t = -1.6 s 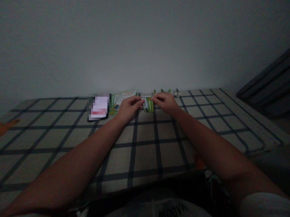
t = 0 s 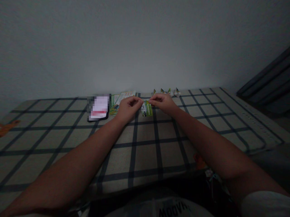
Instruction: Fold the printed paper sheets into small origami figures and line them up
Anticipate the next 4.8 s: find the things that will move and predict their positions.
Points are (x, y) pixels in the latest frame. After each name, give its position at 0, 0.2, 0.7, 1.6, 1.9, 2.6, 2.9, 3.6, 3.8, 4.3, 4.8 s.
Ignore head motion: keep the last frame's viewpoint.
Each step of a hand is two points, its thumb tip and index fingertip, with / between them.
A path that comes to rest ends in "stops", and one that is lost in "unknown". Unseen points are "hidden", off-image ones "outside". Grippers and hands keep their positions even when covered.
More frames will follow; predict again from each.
green and white printed paper: (146, 108) (146, 108) (146, 108) (145, 110) (145, 110) (145, 110) (144, 110) (144, 110) (145, 110) (146, 103) (145, 101)

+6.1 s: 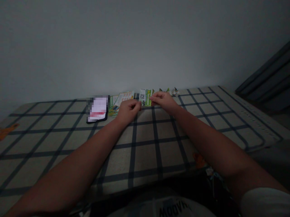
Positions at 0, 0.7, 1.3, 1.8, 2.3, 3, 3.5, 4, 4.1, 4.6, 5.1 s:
green and white printed paper: (145, 98) (146, 105) (143, 104) (147, 101) (148, 101) (146, 98) (144, 99) (144, 99) (144, 99) (144, 98) (141, 99)
left hand: (141, 103)/(139, 111) (143, 102)/(141, 110) (138, 98)/(140, 103) (143, 101)/(142, 102) (146, 106)/(140, 107) (146, 106)/(142, 111) (144, 105)/(139, 112) (145, 105)/(141, 111) (144, 105)/(140, 111) (145, 103)/(141, 107) (143, 102)/(141, 106)
right hand: (148, 98)/(151, 100) (146, 102)/(150, 102) (145, 107)/(146, 107) (150, 102)/(152, 103) (151, 94)/(150, 93) (145, 104)/(150, 107) (147, 104)/(153, 106) (147, 104)/(152, 107) (146, 104)/(151, 107) (145, 103)/(149, 107) (145, 103)/(148, 106)

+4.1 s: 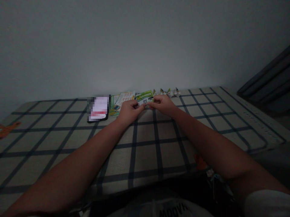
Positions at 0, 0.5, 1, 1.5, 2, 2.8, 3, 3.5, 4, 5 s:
green and white printed paper: (145, 99) (145, 98) (142, 99) (141, 99) (141, 98) (148, 103) (150, 101) (148, 100) (149, 104) (145, 102)
right hand: (147, 104)/(152, 107) (146, 103)/(150, 107) (146, 103)/(149, 106) (147, 103)/(149, 106) (148, 104)/(152, 107) (148, 100)/(150, 102) (149, 97)/(152, 101) (147, 99)/(152, 101) (149, 100)/(146, 95) (147, 105)/(147, 106)

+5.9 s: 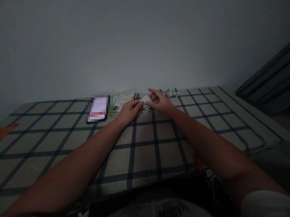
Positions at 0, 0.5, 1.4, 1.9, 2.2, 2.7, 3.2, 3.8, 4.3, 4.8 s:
left hand: (144, 103)/(144, 108) (144, 101)/(143, 106) (144, 102)/(143, 107) (143, 102)/(143, 103) (143, 102)/(143, 103) (142, 101)/(141, 106) (144, 102)/(143, 106) (143, 102)/(140, 106) (142, 101)/(139, 106) (145, 105)/(140, 113)
right hand: (146, 103)/(146, 93) (145, 105)/(151, 104) (145, 106)/(153, 108) (145, 106)/(149, 108) (145, 106)/(151, 109) (145, 107)/(150, 109) (145, 106)/(150, 109) (144, 107)/(152, 109) (144, 108)/(148, 110) (145, 107)/(148, 109)

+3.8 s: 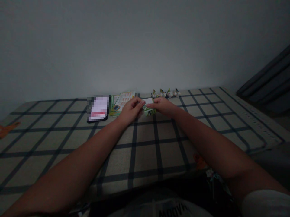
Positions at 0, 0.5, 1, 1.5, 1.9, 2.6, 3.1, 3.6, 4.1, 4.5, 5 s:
left hand: (145, 102)/(142, 106) (143, 100)/(140, 106) (146, 104)/(141, 112) (146, 104)/(141, 110) (146, 105)/(140, 112) (145, 105)/(141, 109) (142, 102)/(140, 106) (143, 103)/(140, 109) (142, 103)/(137, 111) (140, 99)/(139, 106) (141, 99)/(139, 108)

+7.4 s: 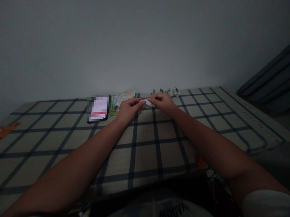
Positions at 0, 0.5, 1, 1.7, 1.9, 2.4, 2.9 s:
left hand: (146, 102)/(145, 100) (146, 102)/(146, 100) (147, 106)/(146, 107) (146, 102)/(144, 103) (147, 104)/(146, 105) (148, 106)/(147, 107) (148, 105)/(146, 109)

